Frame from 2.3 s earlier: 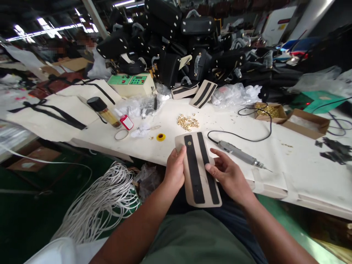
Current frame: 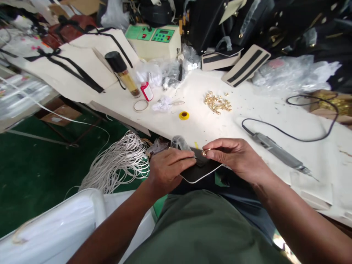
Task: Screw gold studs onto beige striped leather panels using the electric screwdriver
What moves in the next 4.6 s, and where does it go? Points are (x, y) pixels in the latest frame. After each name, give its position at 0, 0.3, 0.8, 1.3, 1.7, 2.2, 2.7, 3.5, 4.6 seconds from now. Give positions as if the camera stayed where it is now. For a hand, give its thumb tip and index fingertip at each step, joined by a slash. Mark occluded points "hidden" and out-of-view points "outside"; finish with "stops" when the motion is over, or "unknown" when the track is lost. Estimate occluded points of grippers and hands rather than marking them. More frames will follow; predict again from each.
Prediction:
beige striped leather panel with handle: (197, 166) (234, 180) (254, 197) (257, 204) (246, 195) (246, 189) (255, 183) (231, 175) (227, 180)
left hand: (188, 167)/(198, 164) (224, 172)/(235, 173) (245, 186)/(252, 188) (242, 190)/(255, 194) (230, 180)/(246, 186) (228, 177)/(246, 179) (239, 179)/(250, 179) (242, 160)/(239, 158) (240, 156)/(244, 154)
right hand: (208, 154)/(205, 150) (249, 170)/(239, 170) (264, 187)/(252, 184) (267, 197)/(255, 198) (249, 189)/(244, 191) (252, 184)/(247, 182) (265, 191)/(254, 187) (246, 156)/(250, 161) (242, 154)/(243, 148)

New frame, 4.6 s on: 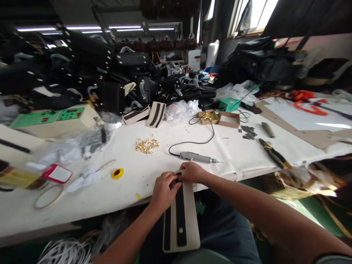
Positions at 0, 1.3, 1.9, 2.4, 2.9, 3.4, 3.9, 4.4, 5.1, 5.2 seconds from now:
gray electric screwdriver: (197, 158) (197, 158) (197, 158) (197, 158) (197, 158) (197, 158) (197, 158) (196, 158) (184, 154) (183, 154)
right hand: (181, 179)/(181, 173) (231, 145)/(232, 146) (214, 150)/(216, 150) (183, 179)/(182, 182) (181, 179)/(182, 178) (183, 178)/(182, 180) (183, 178)/(183, 181) (195, 163)/(197, 153) (174, 157)/(181, 160) (173, 158)/(181, 162)

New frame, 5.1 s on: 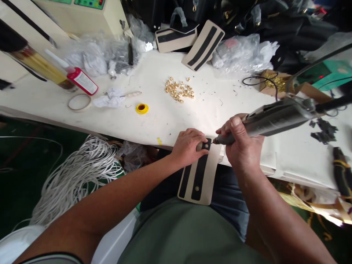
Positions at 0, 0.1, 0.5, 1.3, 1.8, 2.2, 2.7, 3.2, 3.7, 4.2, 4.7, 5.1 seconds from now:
beige striped leather panel with handle: (199, 172) (199, 172) (199, 171) (199, 172) (198, 172) (198, 174) (198, 170) (201, 172) (200, 159) (202, 172) (200, 175) (197, 185)
gray electric screwdriver: (267, 121) (266, 121) (254, 126) (246, 126) (240, 126) (237, 129) (248, 119) (246, 126) stops
left hand: (208, 152)/(207, 143) (208, 152)/(207, 143) (208, 152)/(206, 143) (208, 153)/(206, 144) (207, 152)/(206, 144) (207, 152)/(205, 144) (206, 151)/(206, 143) (205, 150)/(203, 142) (203, 165)/(201, 147) (199, 160)/(204, 154) (198, 158)/(204, 151) (197, 158)/(205, 156)
right hand: (231, 119)/(233, 127) (228, 120)/(231, 128) (218, 124)/(224, 134) (211, 127)/(217, 139) (209, 130)/(216, 140) (212, 131)/(216, 137) (226, 122)/(221, 121) (244, 139)/(249, 132) (197, 188)/(191, 171) (206, 165)/(210, 157) (207, 160)/(205, 154) (211, 163)/(204, 161)

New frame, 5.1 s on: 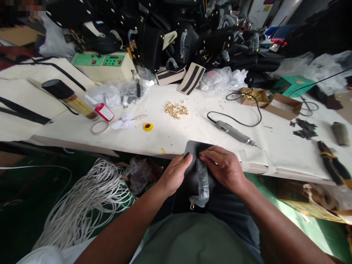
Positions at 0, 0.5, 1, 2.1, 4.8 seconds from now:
beige striped leather panel with handle: (195, 177) (197, 179) (206, 168) (205, 163) hidden
left hand: (192, 155)/(199, 155) (194, 155)/(201, 153) (197, 148)/(205, 149) (205, 164)/(206, 170) unknown
right hand: (204, 158)/(198, 157) (207, 151)/(207, 149) (218, 151)/(217, 158) (213, 187)/(203, 185) outside

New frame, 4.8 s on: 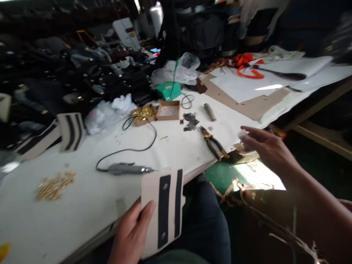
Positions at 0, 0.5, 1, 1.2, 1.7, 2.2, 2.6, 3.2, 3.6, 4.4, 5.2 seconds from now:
beige striped leather panel with handle: hidden outside outside outside outside outside outside outside outside outside (94, 248)
strip of white adhesive tape: (243, 135) outside outside outside outside outside outside outside outside outside outside
right hand: (242, 137)/(239, 132) outside/(123, 258) outside outside outside outside outside outside outside outside outside

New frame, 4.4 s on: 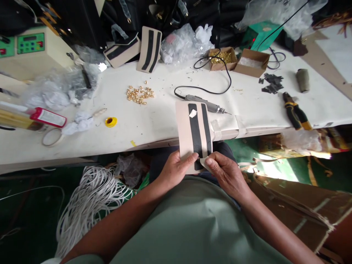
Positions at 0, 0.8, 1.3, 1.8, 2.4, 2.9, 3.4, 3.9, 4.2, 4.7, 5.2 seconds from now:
beige striped leather panel with handle: (194, 137) (195, 131) (192, 134) (180, 128) (185, 128) (193, 129) (250, 152) hidden hidden hidden hidden
strip of white adhesive tape: (205, 162) (201, 157) (200, 155) (251, 177) (241, 133) (245, 140) (247, 141) (249, 142) (237, 137) hidden hidden
left hand: (199, 155)/(199, 158) (204, 161)/(202, 157) (202, 155)/(199, 151) (189, 141)/(184, 138) (194, 143)/(187, 138) (202, 143)/(196, 138) (253, 176)/(241, 161) (233, 165)/(230, 154) (176, 132)/(179, 132) (163, 131)/(167, 135) (171, 137)/(174, 140)
right hand: (207, 160)/(212, 171) (203, 157)/(208, 168) (201, 160)/(211, 171) (194, 181)/(204, 185) (247, 128)/(244, 140) (260, 132)/(251, 138) (270, 176)/(247, 174) unknown

